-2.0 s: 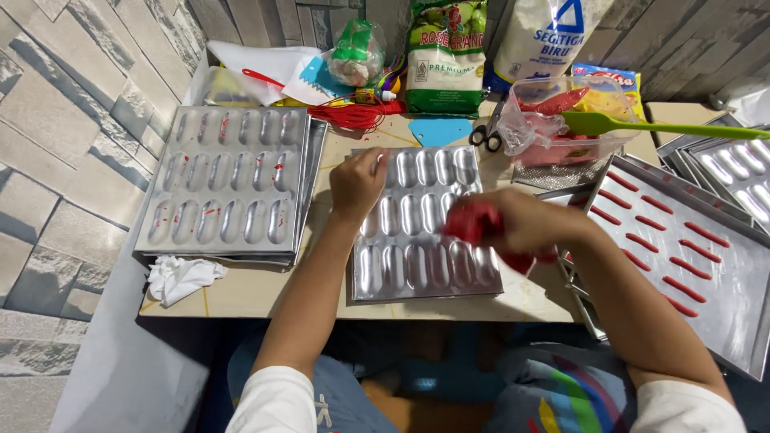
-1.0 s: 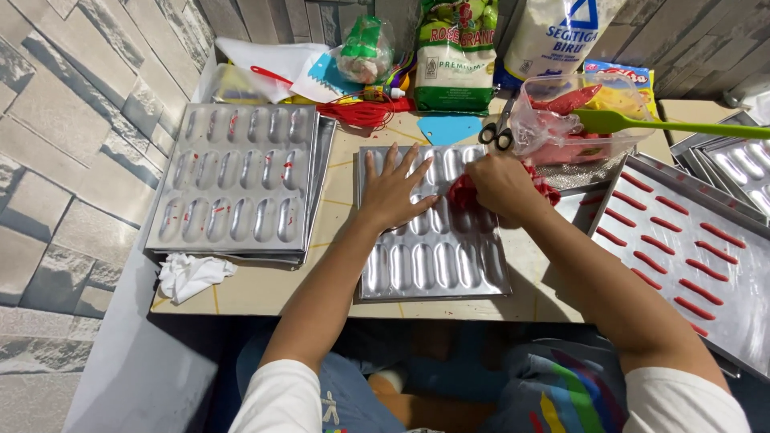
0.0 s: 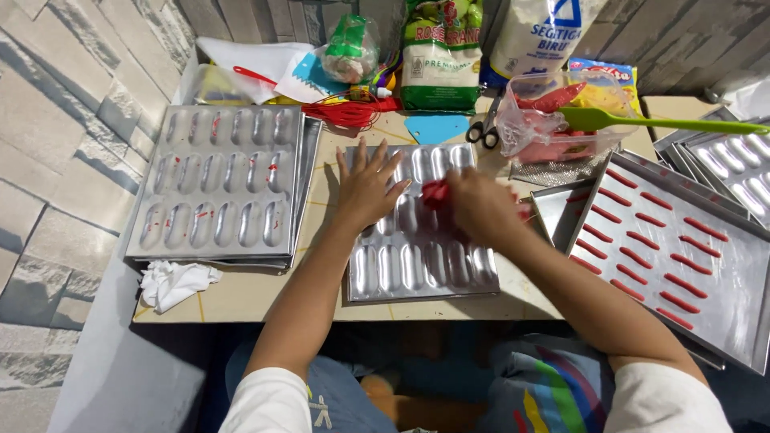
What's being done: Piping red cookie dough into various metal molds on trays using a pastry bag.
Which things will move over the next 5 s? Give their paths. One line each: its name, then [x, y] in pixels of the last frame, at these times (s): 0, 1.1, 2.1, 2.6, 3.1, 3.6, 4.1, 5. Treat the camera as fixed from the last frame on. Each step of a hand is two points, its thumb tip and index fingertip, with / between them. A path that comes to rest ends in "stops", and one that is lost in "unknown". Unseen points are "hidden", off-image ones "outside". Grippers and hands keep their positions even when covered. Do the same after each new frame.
red checked cloth: [451, 197] [420, 145] [360, 192] [372, 305] [429, 391] [425, 196] [400, 248] [416, 176]
metal cookie mold tray: [420, 223] [420, 223] [420, 223] [427, 268] [422, 248] [412, 234] [417, 231] [418, 229]
left hand: [407, 182]/[401, 155] [351, 166]/[342, 129] [285, 154]/[327, 116] [401, 174]/[386, 144] [368, 151]/[364, 135] [380, 174]/[389, 154] [383, 168]/[390, 148] [382, 171]/[385, 149]
right hand: [463, 202]/[455, 190] [423, 155]/[417, 139] [352, 203]/[348, 195] [372, 316]/[356, 298] [438, 388]/[429, 380] [425, 215]/[411, 195] [406, 265]/[400, 253] [423, 177]/[406, 160]

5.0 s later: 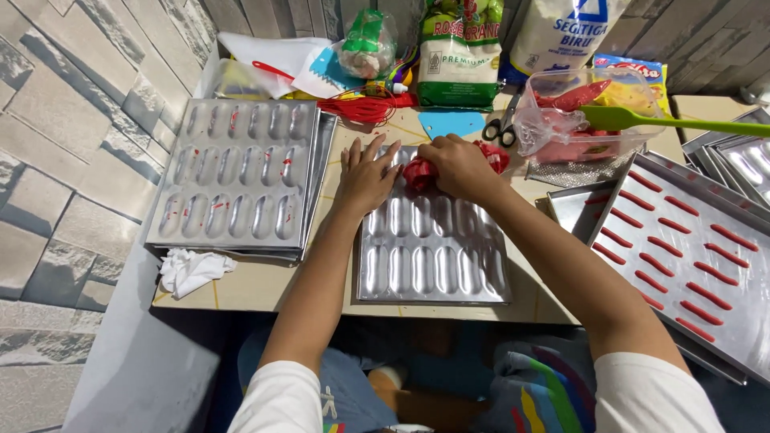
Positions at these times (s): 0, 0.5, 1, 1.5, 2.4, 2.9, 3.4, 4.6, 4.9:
red checked cloth: [431, 172] [468, 376] [438, 194] [438, 358] [436, 243] [436, 141] [439, 117] stops
piping bag of red dough: [563, 103] [563, 103] [563, 103] [563, 103] [563, 103] [563, 103] [569, 103] [423, 222] [419, 209]
left hand: [397, 166]/[400, 144] [399, 164]/[399, 142] [403, 168]/[411, 152] [401, 168]/[409, 149] [410, 175]/[421, 162] [387, 147]/[393, 142] [389, 154]/[394, 141] [406, 145]/[432, 147] [405, 151]/[410, 141]
right hand: [438, 173]/[421, 156] [465, 370]/[451, 374] [447, 202]/[432, 182] [452, 353]/[435, 352] [452, 250]/[429, 232] [453, 158]/[442, 131] [535, 131]/[561, 115] [468, 264]/[464, 271] [458, 230]/[452, 227]

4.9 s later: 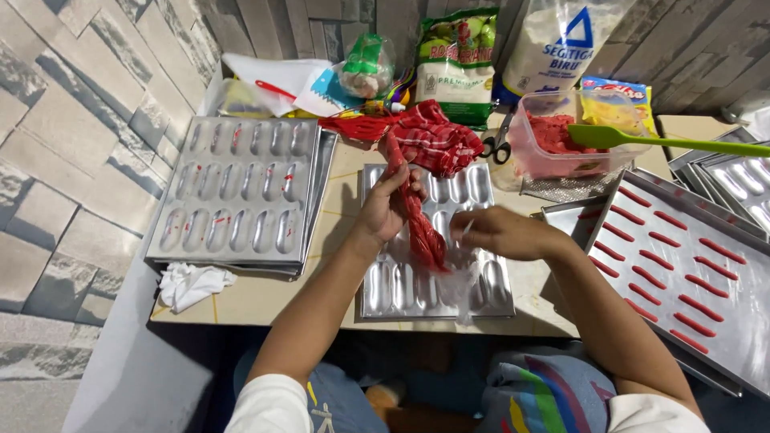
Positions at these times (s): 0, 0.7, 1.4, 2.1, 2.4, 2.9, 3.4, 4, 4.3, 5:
metal cookie mold tray: [434, 239] [434, 239] [465, 244] [456, 242] stops
piping bag of red dough: [419, 223] [439, 224] [480, 186] [470, 236] [452, 233] [445, 234] [446, 235] [447, 237] stops
left hand: [406, 167]/[411, 157] [420, 174]/[430, 180] [396, 173]/[400, 168] [379, 145]/[392, 150] [367, 139]/[385, 147] [367, 139]/[395, 150] [363, 140]/[401, 153] [363, 141]/[406, 155] [392, 160]/[399, 157] [383, 167]/[393, 161]
right hand: [459, 242]/[453, 239] [429, 217]/[426, 209] [457, 142]/[461, 147] [429, 214]/[436, 201] [419, 221]/[422, 212] [410, 220]/[421, 215] [410, 221]/[422, 218] [414, 228]/[421, 223] [412, 229]/[421, 225] [418, 234]/[421, 229]

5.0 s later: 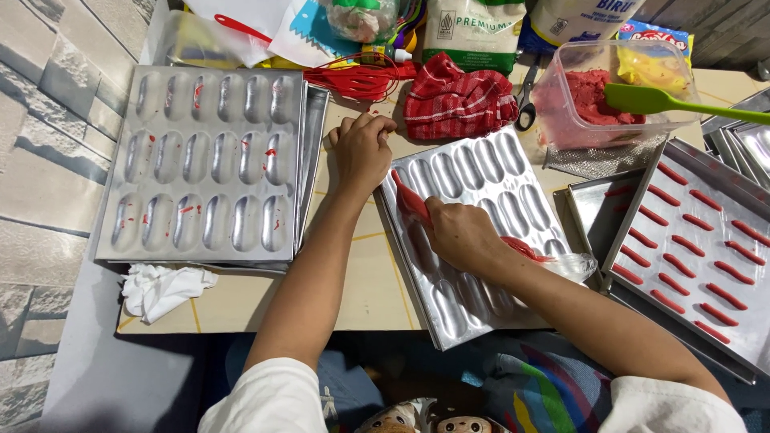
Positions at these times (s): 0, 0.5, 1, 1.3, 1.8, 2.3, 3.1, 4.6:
piping bag of red dough: [463, 230] [466, 235] [470, 241] [472, 245] [474, 250] [491, 253] [476, 234] [473, 235]
right hand: [430, 223]/[432, 216] [432, 232]/[434, 219] [436, 235]/[438, 228] [435, 235]/[441, 234] [435, 237]/[447, 244] [457, 229]/[454, 229] [454, 194]/[453, 192] [450, 197]/[447, 197]

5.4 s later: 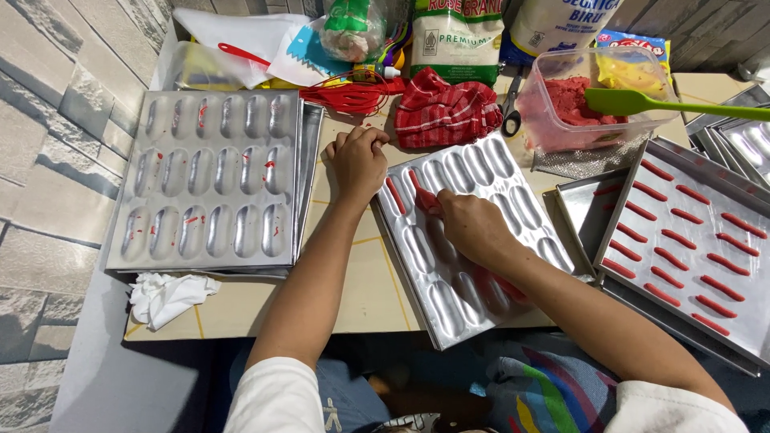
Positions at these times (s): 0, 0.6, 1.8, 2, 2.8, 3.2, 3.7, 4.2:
piping bag of red dough: [473, 242] [475, 247] [484, 254] [489, 256] [484, 231] stops
right hand: [448, 210]/[446, 210] [447, 214]/[447, 214] [455, 218]/[454, 219] [461, 218]/[461, 223] [467, 184]/[465, 192] stops

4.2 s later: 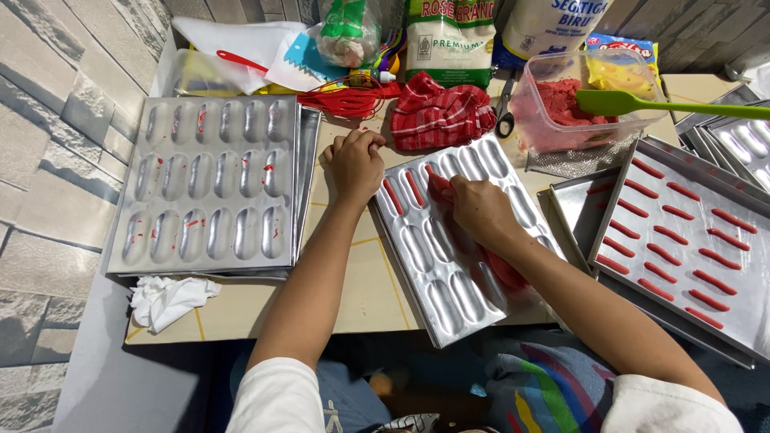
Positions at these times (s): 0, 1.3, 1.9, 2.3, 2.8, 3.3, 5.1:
piping bag of red dough: [480, 233] [485, 244] [489, 248] [493, 251] [497, 251] [506, 235] [514, 240]
right hand: [462, 188]/[457, 197] [467, 207]/[460, 208] [468, 211]/[461, 211] [470, 214]/[465, 214] [471, 212]/[468, 219] [472, 193]/[475, 191] [480, 180]/[482, 175]

